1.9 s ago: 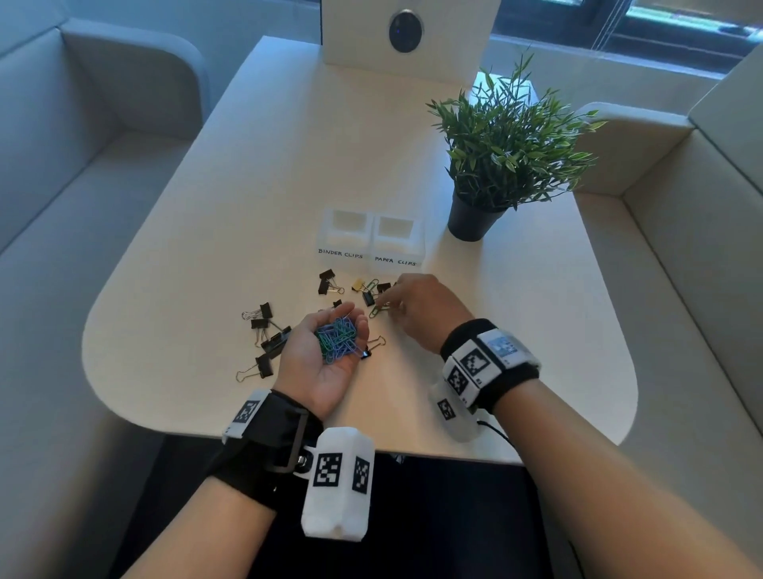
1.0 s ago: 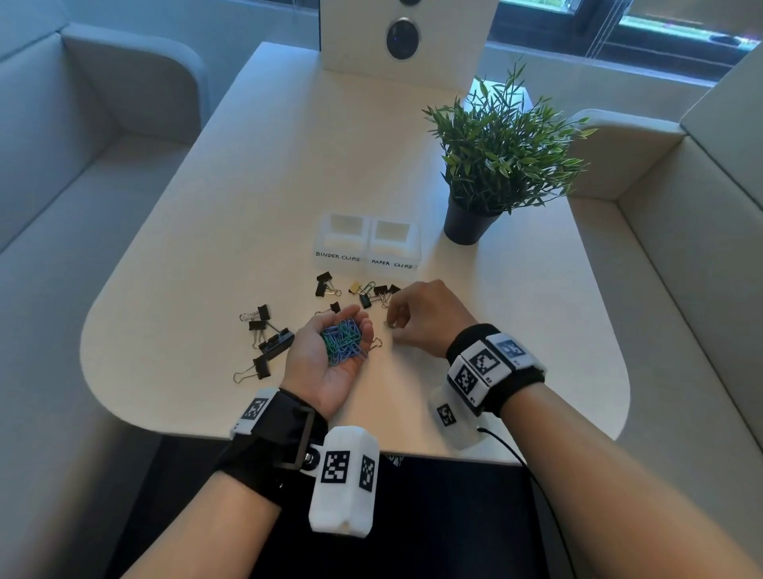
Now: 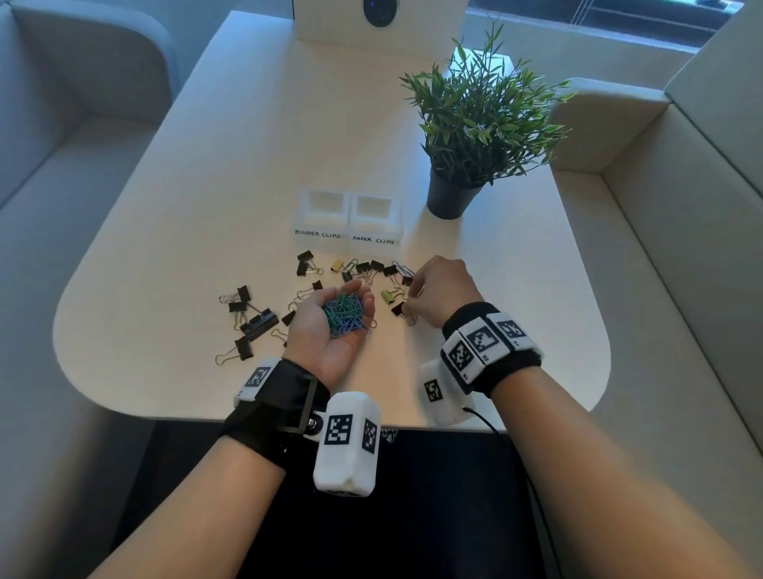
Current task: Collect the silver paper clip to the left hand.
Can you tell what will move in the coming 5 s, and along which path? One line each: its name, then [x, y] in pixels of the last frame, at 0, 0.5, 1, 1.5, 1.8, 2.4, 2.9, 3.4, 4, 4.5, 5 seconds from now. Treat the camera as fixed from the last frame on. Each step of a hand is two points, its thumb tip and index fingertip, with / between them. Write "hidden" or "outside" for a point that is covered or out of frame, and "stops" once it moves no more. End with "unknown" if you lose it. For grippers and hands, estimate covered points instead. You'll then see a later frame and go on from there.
right hand: [405, 306]/[412, 294] [419, 302]/[417, 294] [403, 279]/[412, 276] [399, 266]/[407, 269] [402, 270]/[400, 263] [398, 273]/[396, 266] [417, 289]/[418, 285] [418, 291]/[417, 288] [403, 334]/[411, 328] [403, 330]/[408, 326] [404, 320]/[394, 316]

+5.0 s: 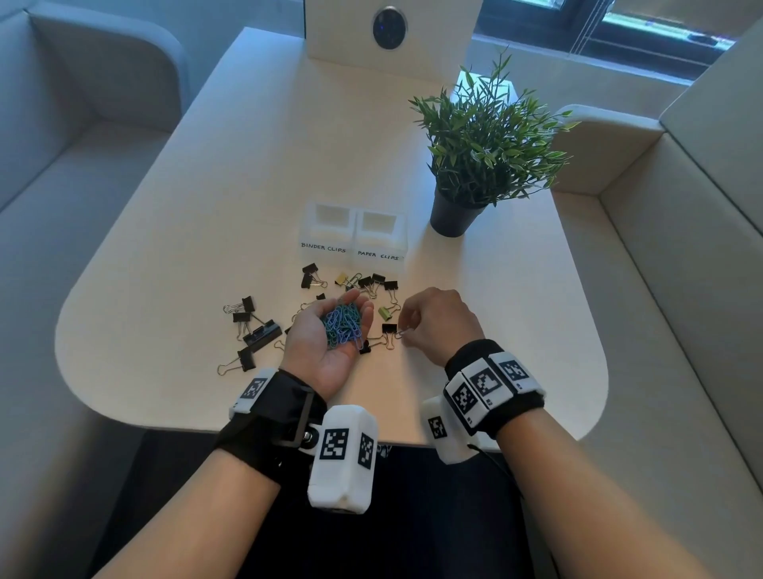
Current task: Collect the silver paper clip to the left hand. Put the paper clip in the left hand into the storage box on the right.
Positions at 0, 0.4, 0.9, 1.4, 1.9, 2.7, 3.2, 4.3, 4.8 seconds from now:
bunch of blue and green paper clips: [342, 325] [343, 325] [340, 332] [313, 328] [309, 332] [319, 332] [302, 240] [249, 238] [377, 196]
silver paper clip: [354, 278] [354, 278] [352, 279] [364, 287] [361, 295] hidden hidden hidden hidden
left hand: [337, 297]/[360, 291] [337, 299]/[360, 293] [334, 304]/[355, 297] [305, 301]/[331, 291] [301, 304]/[326, 293] [303, 303]/[326, 295] [291, 223]/[316, 214] [251, 222]/[270, 214] [366, 174]/[388, 180]
right hand: [406, 336]/[397, 331] [400, 338]/[400, 336] [355, 281]/[352, 285] [377, 292]/[364, 284] [365, 293]/[361, 295] [316, 310]/[319, 310] [399, 273]/[396, 284] [381, 281]/[371, 266] [414, 292]/[405, 278]

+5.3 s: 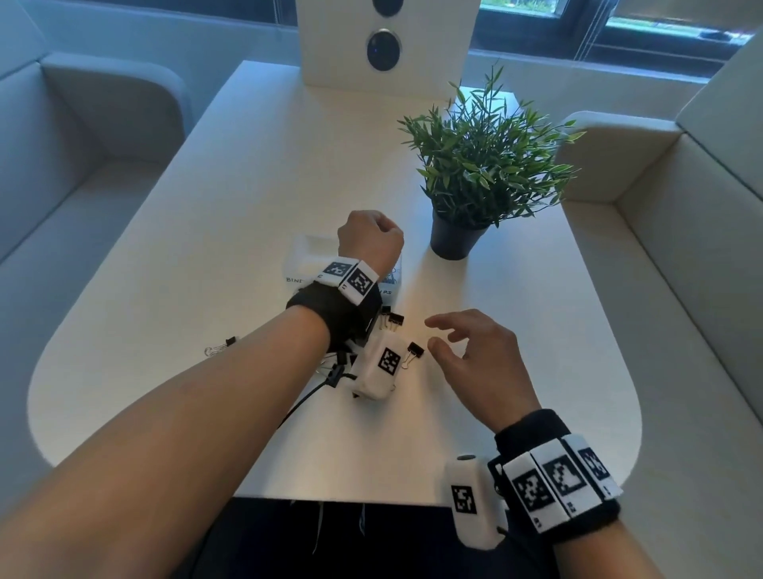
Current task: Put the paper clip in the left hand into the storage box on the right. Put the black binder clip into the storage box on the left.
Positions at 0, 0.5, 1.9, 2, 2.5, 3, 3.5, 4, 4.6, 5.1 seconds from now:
bunch of blue and green paper clips: [368, 248] [370, 272] stops
black binder clip: hidden hidden [349, 333] [349, 333] [349, 333] [349, 333] [351, 336] [359, 304] hidden hidden
black binder clip: hidden hidden hidden hidden hidden [262, 351] [272, 303] [294, 259] [293, 260] hidden
black binder clip: hidden hidden [277, 372] [276, 370] [319, 245] hidden hidden hidden hidden hidden
black binder clip: hidden hidden [369, 357] [367, 359] [360, 279] [342, 270] [324, 262] stops
left hand: [394, 229]/[401, 232] [333, 229]/[343, 225] [289, 380]/[293, 367] [285, 374]/[290, 366] [311, 241]/[318, 232] [268, 349]/[274, 323] [284, 305]/[285, 294] [286, 279]/[293, 263] [294, 322]/[301, 315] [315, 244]/[320, 232]
right hand: [432, 338]/[422, 319] [400, 355]/[382, 313] [358, 368]/[345, 337] [364, 360]/[350, 339] [361, 271]/[349, 263] [328, 253]/[320, 237] [357, 343]/[340, 331] [354, 314]/[351, 303] [334, 337]/[333, 321] [338, 339]/[344, 334]

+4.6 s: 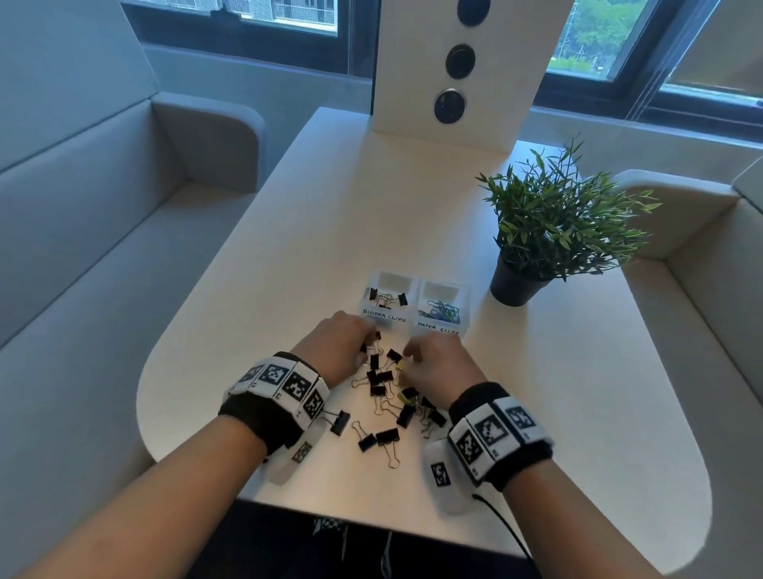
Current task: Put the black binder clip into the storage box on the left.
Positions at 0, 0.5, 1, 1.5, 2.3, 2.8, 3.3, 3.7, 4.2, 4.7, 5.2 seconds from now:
yellow binder clip: [407, 368] [408, 368] [400, 299] [398, 302] [398, 302] [398, 302] hidden hidden hidden hidden hidden
black binder clip: [384, 376] [384, 376] [384, 376] [384, 376] [384, 376] [384, 376] [384, 376] [384, 376] [384, 376] [384, 376] [399, 389]
black binder clip: [409, 393] [409, 393] [409, 393] [409, 393] [409, 393] [409, 393] [409, 393] [409, 393] [410, 383] [412, 277] hidden
black binder clip: [393, 356] [393, 356] [393, 356] [399, 355] [408, 301] hidden hidden hidden hidden hidden hidden
black binder clip: [371, 345] [371, 345] [371, 345] [371, 345] [371, 345] [375, 338] [406, 304] hidden hidden hidden hidden
black binder clip: [374, 362] [374, 362] [375, 366] [375, 367] [386, 313] [376, 294] hidden hidden hidden hidden hidden
left hand: [368, 351]/[375, 345] [397, 282]/[401, 271] [371, 365]/[392, 352] [371, 365]/[379, 367] [386, 314]/[394, 309] [374, 289]/[377, 286] [372, 387]/[396, 376] [375, 370]/[381, 366] [395, 294]/[404, 292] [385, 383]/[401, 366] [387, 380]/[394, 377]
right hand: [403, 369]/[401, 354] [407, 371]/[413, 367] [406, 293]/[412, 278] [406, 355]/[390, 356] [421, 293]/[416, 277] [386, 342]/[376, 343] [406, 309]/[402, 302] [410, 324]/[401, 307] [405, 382]/[398, 382] [410, 278]/[403, 266] [402, 394]/[397, 376]

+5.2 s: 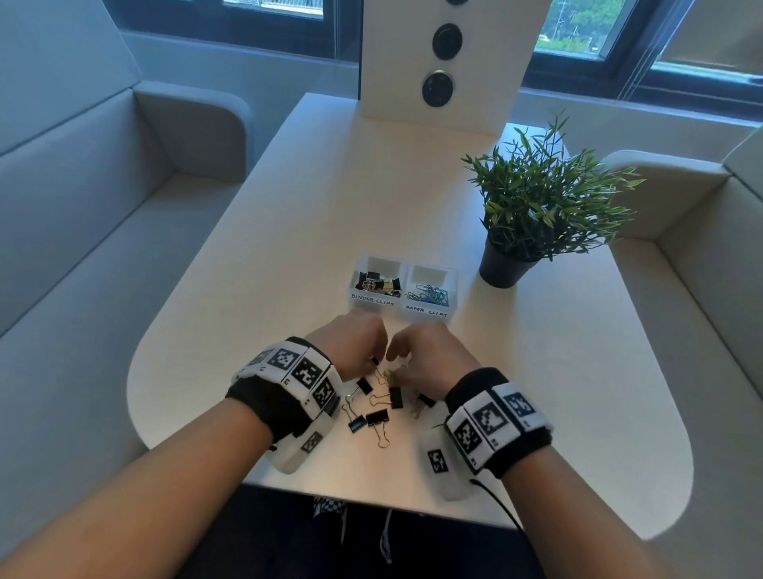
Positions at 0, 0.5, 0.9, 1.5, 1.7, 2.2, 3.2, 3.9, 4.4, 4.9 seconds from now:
black binder clip: [330, 405] [330, 405] [330, 405] [330, 405] [330, 405] [330, 405] [376, 282] hidden hidden hidden
bluish black binder clip: [356, 423] [356, 423] [356, 423] [356, 423] [356, 423] [356, 423] [356, 423] [348, 428] [359, 346] [368, 276]
black binder clip: [377, 418] [377, 418] [377, 418] [377, 418] [377, 418] [377, 418] [368, 428] [391, 267] hidden hidden
black binder clip: [396, 398] [396, 398] [396, 398] [396, 398] [378, 389] [382, 383] hidden hidden hidden hidden
black binder clip: [365, 386] [365, 386] [365, 386] [353, 376] [352, 347] hidden hidden hidden hidden hidden
black binder clip: [427, 400] hidden hidden hidden hidden hidden hidden hidden [416, 382] [416, 395]
left hand: [376, 363]/[383, 360] [377, 262]/[384, 254] [354, 363]/[388, 355] [348, 382]/[362, 374] [353, 356]/[366, 343] [368, 267]/[378, 246] [374, 290]/[385, 276] [362, 448]/[377, 412] [366, 327]/[372, 327] [377, 276]/[377, 268]
right hand: [390, 376]/[385, 359] [387, 366]/[383, 366] [386, 262]/[386, 255] [397, 382]/[378, 375] [399, 381]/[378, 366] [378, 387]/[372, 376] [354, 443]/[360, 412] [385, 271]/[384, 256] [411, 394]/[420, 388] [419, 406]/[410, 393]

